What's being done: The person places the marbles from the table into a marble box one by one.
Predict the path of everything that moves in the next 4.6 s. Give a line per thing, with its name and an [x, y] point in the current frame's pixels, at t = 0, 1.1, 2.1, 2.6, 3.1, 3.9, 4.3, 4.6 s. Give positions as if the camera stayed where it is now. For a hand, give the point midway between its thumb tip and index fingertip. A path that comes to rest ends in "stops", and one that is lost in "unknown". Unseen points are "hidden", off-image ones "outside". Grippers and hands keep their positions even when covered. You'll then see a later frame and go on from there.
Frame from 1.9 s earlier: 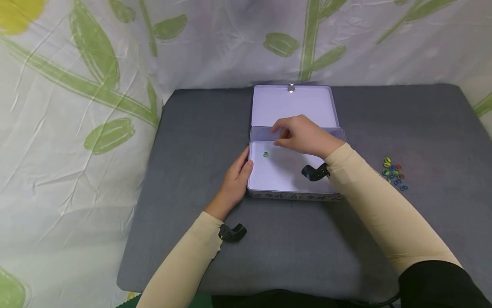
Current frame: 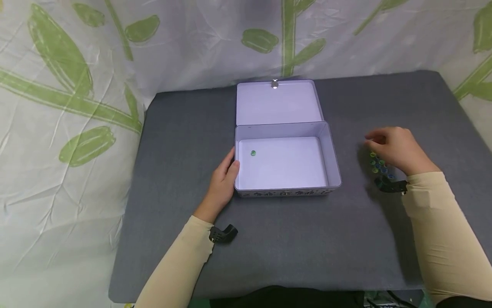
yellow-green glass marble: [373, 155] [371, 152] [349, 129] [318, 121] [282, 120] [256, 135] [254, 147] [256, 151]
right hand: [359, 141] [366, 150] [343, 130] [316, 122] [280, 121] [254, 137] [252, 149] [253, 152]

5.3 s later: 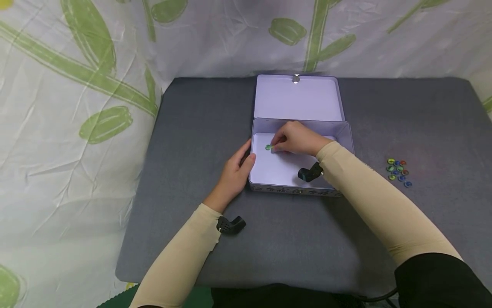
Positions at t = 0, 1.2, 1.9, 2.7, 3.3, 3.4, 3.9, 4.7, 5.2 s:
right hand: [268, 149] [281, 134] [302, 131] [337, 132] [351, 137] [353, 137] [370, 145] [385, 155] [386, 160]

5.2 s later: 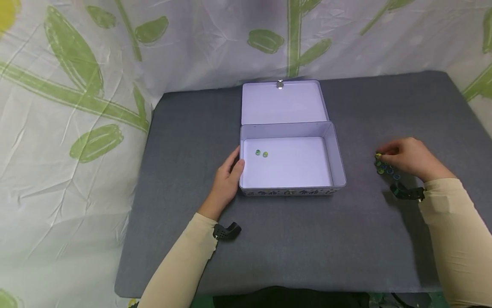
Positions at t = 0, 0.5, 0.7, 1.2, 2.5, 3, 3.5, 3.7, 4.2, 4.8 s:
yellow glass marble: [378, 156] [379, 155] [379, 153] [369, 146] [328, 127] [307, 121] [286, 123] [279, 125] [271, 131] [269, 142]
right hand: [372, 155] [372, 156] [372, 154] [363, 147] [323, 128] [304, 123] [285, 125] [277, 127] [270, 134] [267, 144]

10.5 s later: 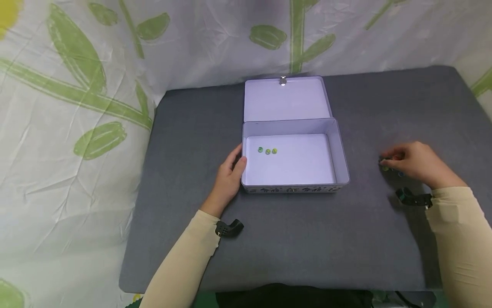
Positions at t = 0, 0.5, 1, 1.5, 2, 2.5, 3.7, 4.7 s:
dark green glass marble: [383, 162] [381, 161] [372, 149] [354, 131] [329, 120] [302, 124] [278, 143] [279, 151]
right hand: [375, 160] [374, 159] [365, 149] [347, 132] [325, 123] [297, 127] [277, 145] [277, 153]

